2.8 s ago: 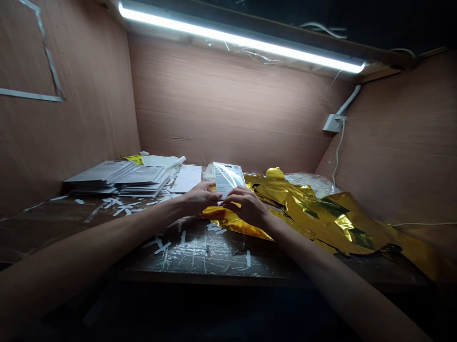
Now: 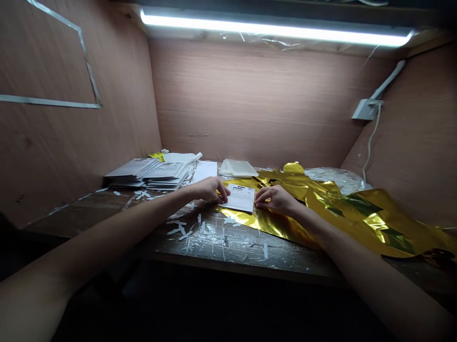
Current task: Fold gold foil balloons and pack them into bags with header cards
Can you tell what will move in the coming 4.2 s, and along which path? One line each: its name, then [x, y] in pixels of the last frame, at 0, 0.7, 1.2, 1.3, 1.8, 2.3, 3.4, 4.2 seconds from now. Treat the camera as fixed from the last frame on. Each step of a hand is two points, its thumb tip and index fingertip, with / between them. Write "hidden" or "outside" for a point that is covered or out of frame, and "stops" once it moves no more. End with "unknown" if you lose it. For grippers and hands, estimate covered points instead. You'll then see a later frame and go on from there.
clear bag with printed header card and folded balloon: [239, 199] [221, 161] [178, 163] [171, 163] [171, 163] [174, 164] [164, 165] [172, 162]
left hand: [222, 204]/[228, 202] [210, 166]/[211, 170] unknown
right hand: [255, 206]/[255, 207] [251, 194]/[241, 184] [193, 175]/[195, 179] [188, 173]/[189, 176] [181, 169]/[179, 168] [179, 166]/[181, 165] [172, 166]/[176, 164] [200, 167]/[203, 169]

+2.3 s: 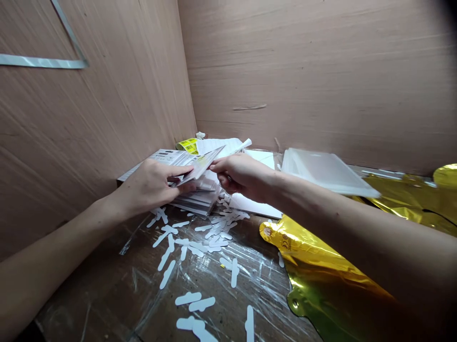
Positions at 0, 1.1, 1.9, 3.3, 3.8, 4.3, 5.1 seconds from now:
clear bag with printed header card and folded balloon: [202, 166] [187, 168] [198, 164] [192, 170] stops
gold foil balloon: [339, 276] [339, 276] [339, 276] [339, 276] [339, 276] [339, 276] [353, 274]
right hand: [211, 169]/[215, 169] [201, 166]/[208, 165] [254, 182]/[260, 184] unknown

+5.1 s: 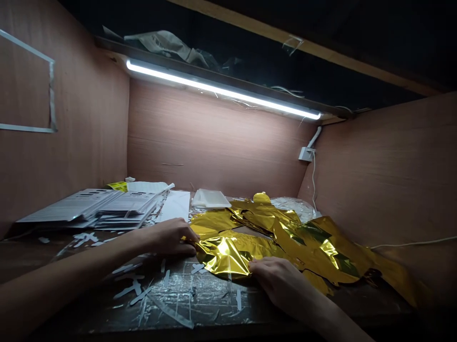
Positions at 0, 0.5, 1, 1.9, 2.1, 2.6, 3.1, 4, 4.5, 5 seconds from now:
gold foil balloon: [232, 256] [233, 220] [224, 249] [217, 270] [221, 278] [217, 274] [212, 272] [221, 280] [193, 236] [191, 234]
left hand: [195, 254]/[198, 253] [186, 235]/[188, 233] [166, 255]/[177, 256] [170, 250]/[178, 256] [168, 250]/[178, 256] [168, 250]/[177, 255] [169, 249]/[179, 254] [160, 254]/[158, 258] [153, 246]/[158, 232] [168, 239]/[162, 227]
right hand: [258, 274]/[255, 285] [258, 207]/[251, 190] [272, 254]/[263, 248] [236, 267]/[223, 261] [223, 296]/[202, 291] outside outside unknown

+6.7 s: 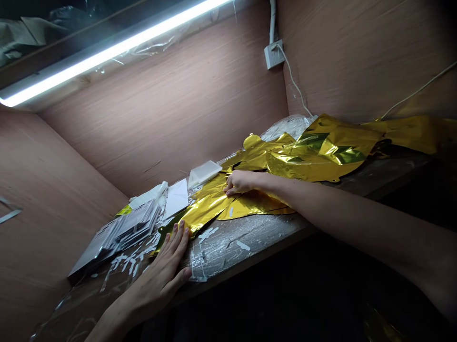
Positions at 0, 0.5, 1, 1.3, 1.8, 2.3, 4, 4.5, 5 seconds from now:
gold foil balloon: [200, 211] [198, 211] [202, 206] [202, 204] [203, 205] [198, 209] [180, 227] [181, 211] [199, 209]
left hand: [189, 266]/[188, 230] [176, 241]/[176, 218] [179, 239]/[202, 228] [183, 235]/[190, 227] [174, 240]/[190, 226] [173, 242]/[189, 228] [180, 250]/[171, 207] [176, 214]/[181, 210] [185, 230]/[191, 225]

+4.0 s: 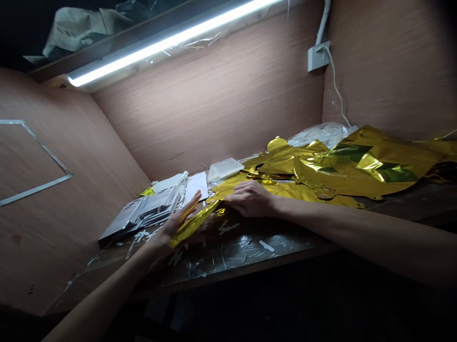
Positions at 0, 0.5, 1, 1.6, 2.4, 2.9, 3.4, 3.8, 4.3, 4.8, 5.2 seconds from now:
gold foil balloon: [204, 215] [205, 200] [222, 201] [224, 205] [228, 213] [226, 210] [221, 209] [225, 212] [219, 219] [220, 217] [222, 217]
left hand: [202, 235]/[196, 195] [202, 202]/[204, 199] [208, 219]/[213, 215] [208, 237]/[222, 220] [218, 229]/[229, 227] [213, 243]/[225, 225] [212, 238]/[223, 226] [213, 235]/[221, 224] [210, 232]/[209, 224] [210, 234]/[217, 226] [211, 233]/[220, 228]
right hand: [228, 202]/[232, 205] [232, 205]/[231, 206] [249, 159]/[253, 158] [240, 179]/[243, 175] [238, 187]/[242, 183] [241, 192]/[244, 188] unknown

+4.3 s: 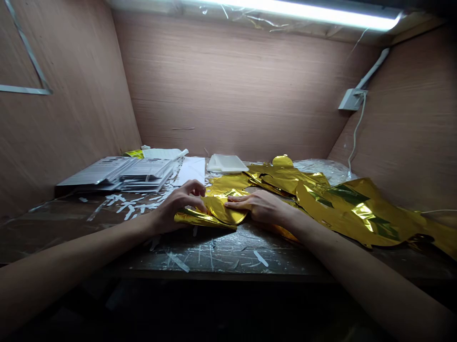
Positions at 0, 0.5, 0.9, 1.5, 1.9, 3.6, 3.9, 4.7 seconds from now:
gold foil balloon: [216, 212] [219, 211] [221, 211] [230, 203] [231, 202] [238, 207] [228, 202] [231, 203]
left hand: [205, 222]/[207, 214] [205, 224]/[214, 219] [207, 224]/[216, 222] [233, 198]/[217, 201] [232, 197]/[221, 202] [227, 211]/[228, 216] [226, 206]/[224, 199] [222, 203]/[222, 208]
right hand: [251, 208]/[224, 207] [250, 210]/[227, 207] [239, 211]/[232, 210] [240, 212]/[235, 212] [243, 213]/[239, 212] [236, 193]/[234, 193] [235, 199]/[236, 203] [244, 211]/[233, 206]

